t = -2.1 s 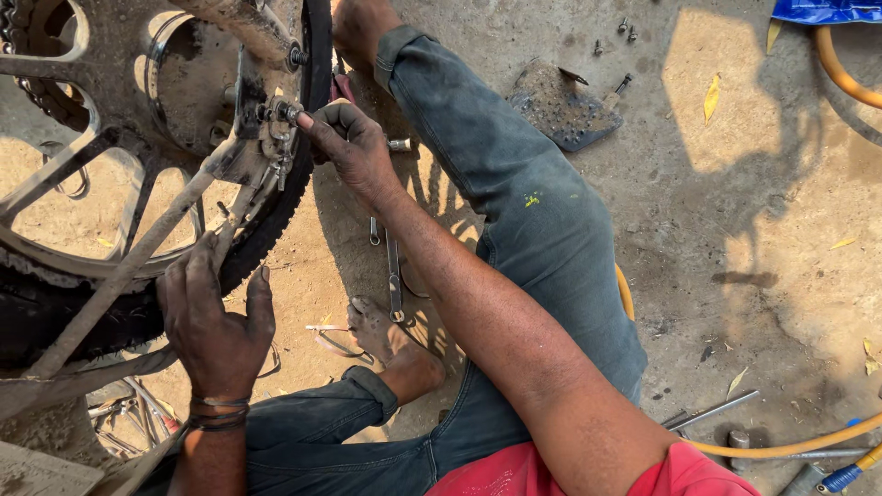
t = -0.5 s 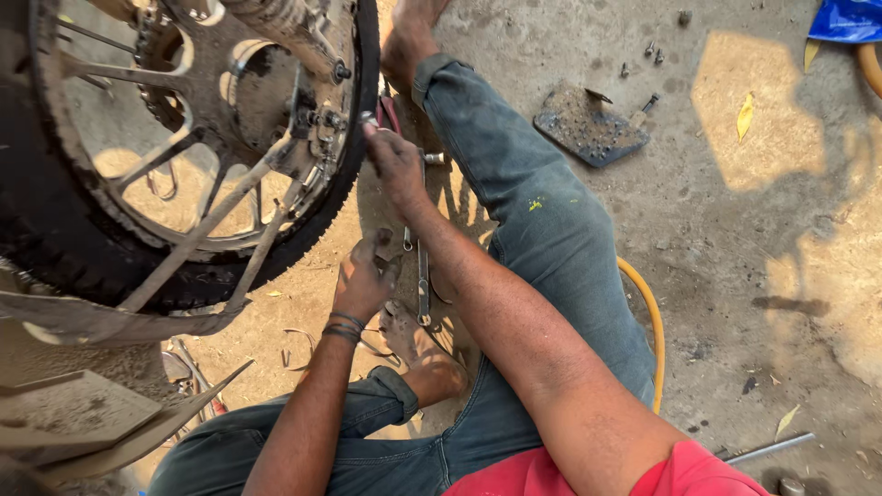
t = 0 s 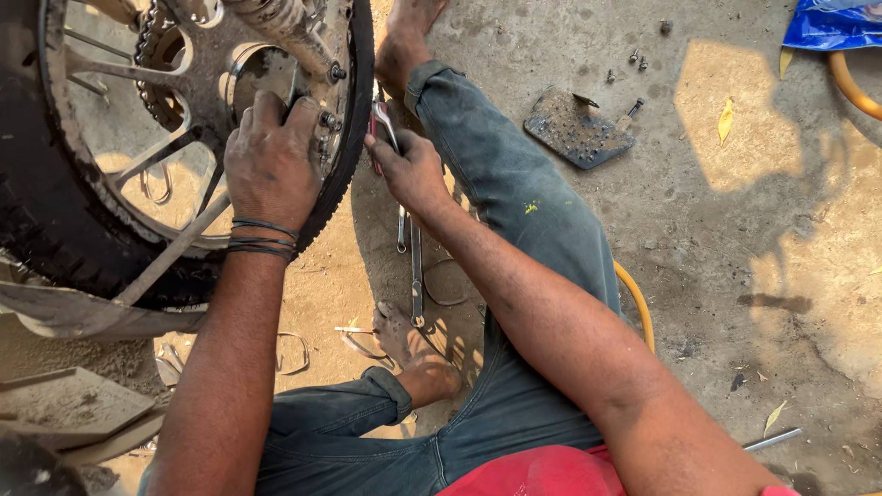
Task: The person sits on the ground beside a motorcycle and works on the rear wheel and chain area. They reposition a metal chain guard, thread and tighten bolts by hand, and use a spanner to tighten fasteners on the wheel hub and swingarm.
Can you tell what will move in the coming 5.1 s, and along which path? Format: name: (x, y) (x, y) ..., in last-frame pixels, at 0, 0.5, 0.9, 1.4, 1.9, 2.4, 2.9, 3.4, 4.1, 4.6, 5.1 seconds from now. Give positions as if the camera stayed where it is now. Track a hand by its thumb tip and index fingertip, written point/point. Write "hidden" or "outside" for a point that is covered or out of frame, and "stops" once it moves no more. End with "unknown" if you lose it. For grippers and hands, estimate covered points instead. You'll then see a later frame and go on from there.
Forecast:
silver ring spanner: (397, 179) (355, 188) (318, 194) (299, 190) (289, 82) (302, 188) (310, 194) (296, 189) (277, 115) (308, 195) (302, 194)
left hand: (305, 136)/(308, 107) (316, 135)/(303, 121) (318, 246)/(300, 236) (281, 237)/(274, 238) (287, 18)/(270, 40) (302, 215)/(293, 196) (312, 242)/(307, 225) (281, 219)/(277, 202) (272, 96)/(271, 110) (297, 239)/(293, 210) (295, 224)/(295, 209)
right hand: (365, 137)/(373, 155) (343, 143)/(337, 179) (318, 133)/(309, 176) (322, 166)/(330, 121) (320, 148)/(331, 126) (335, 139)/(341, 125) (332, 162)/(328, 120) (326, 155)/(327, 121) (328, 127)/(335, 118) (331, 165)/(329, 124) (334, 162)/(327, 122)

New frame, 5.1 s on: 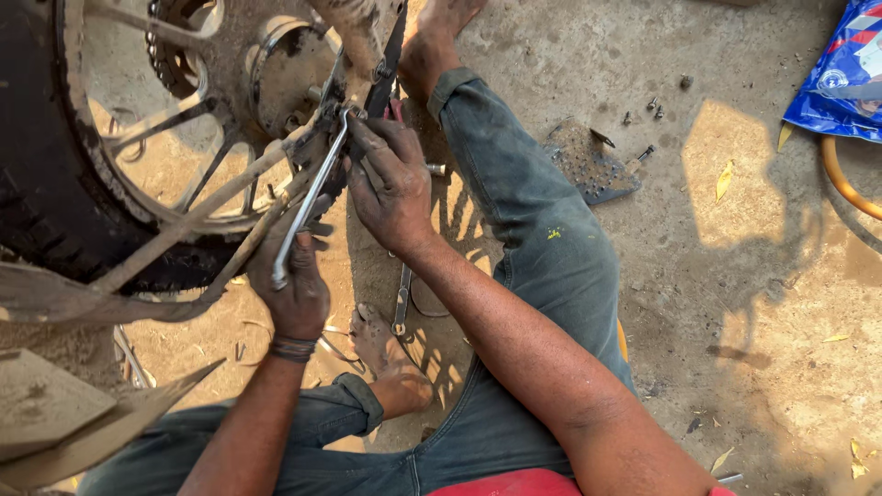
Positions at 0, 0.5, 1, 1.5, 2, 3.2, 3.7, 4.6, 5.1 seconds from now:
silver ring spanner: (313, 193) (332, 56) (310, 186) (312, 187) (324, 72) (317, 193) (346, 46) (307, 187) (312, 189)
left hand: (301, 225)/(302, 207) (339, 37)/(329, 55) (284, 225)/(293, 199) (293, 231)/(293, 205) (320, 48)/(325, 63) (303, 240)/(316, 218) (345, 20)/(334, 50) (284, 232)/(292, 208) (292, 227)/(306, 220)
right hand: (351, 163)/(353, 121) (354, 164)/(369, 117) (354, 170)/(362, 115) (341, 184)/(353, 122) (341, 183)/(360, 124) (351, 182)/(356, 118) (347, 176)/(361, 116) (342, 190)/(352, 121) (352, 177)/(353, 120)

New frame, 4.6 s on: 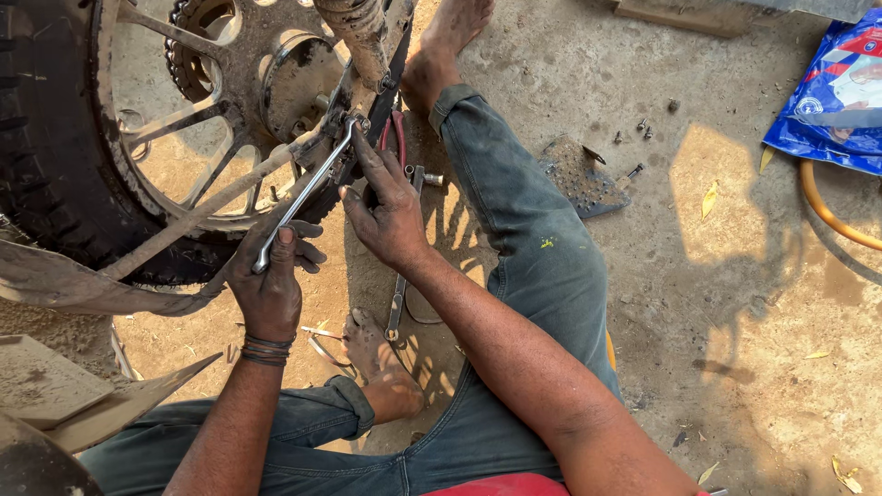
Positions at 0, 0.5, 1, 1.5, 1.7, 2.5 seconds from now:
silver ring spanner: (309, 190) (314, 193) (341, 67) (287, 186) (312, 197) (315, 197)
left hand: (286, 232)/(294, 210) (293, 228)/(306, 222) (348, 52)/(342, 55) (270, 202)/(281, 182) (296, 235)/(300, 207) (313, 209)/(316, 194)

